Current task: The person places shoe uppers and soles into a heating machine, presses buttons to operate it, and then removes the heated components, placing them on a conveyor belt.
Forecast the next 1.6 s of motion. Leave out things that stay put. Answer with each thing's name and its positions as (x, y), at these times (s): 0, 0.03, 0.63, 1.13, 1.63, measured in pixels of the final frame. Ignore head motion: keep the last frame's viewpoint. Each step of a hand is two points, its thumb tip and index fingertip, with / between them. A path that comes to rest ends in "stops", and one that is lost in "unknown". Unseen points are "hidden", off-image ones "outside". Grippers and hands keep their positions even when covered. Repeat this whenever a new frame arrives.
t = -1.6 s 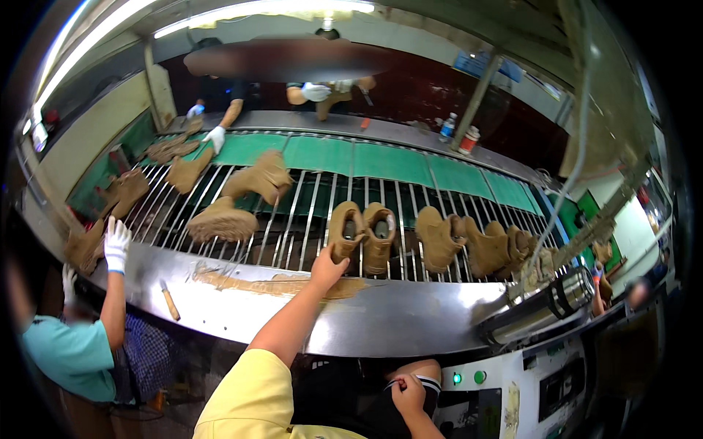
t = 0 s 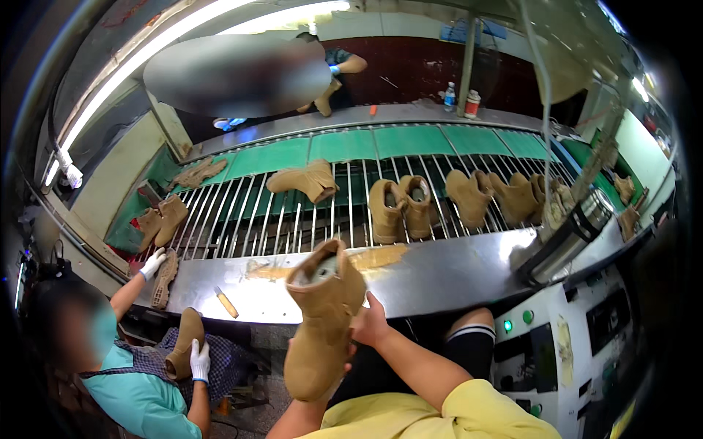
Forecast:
tan suede ankle boot: (323, 320) (335, 327) (452, 372) (484, 373) (611, 342)
left hand: (290, 332)/(329, 320) (303, 336)/(342, 326) (412, 326)/(419, 334) (473, 304)/(475, 310) (397, 293)/(392, 295)
right hand: (377, 287)/(364, 286) (384, 290)/(368, 286) (483, 349)/(466, 341) (509, 375)/(485, 361) (611, 365)/(616, 347)

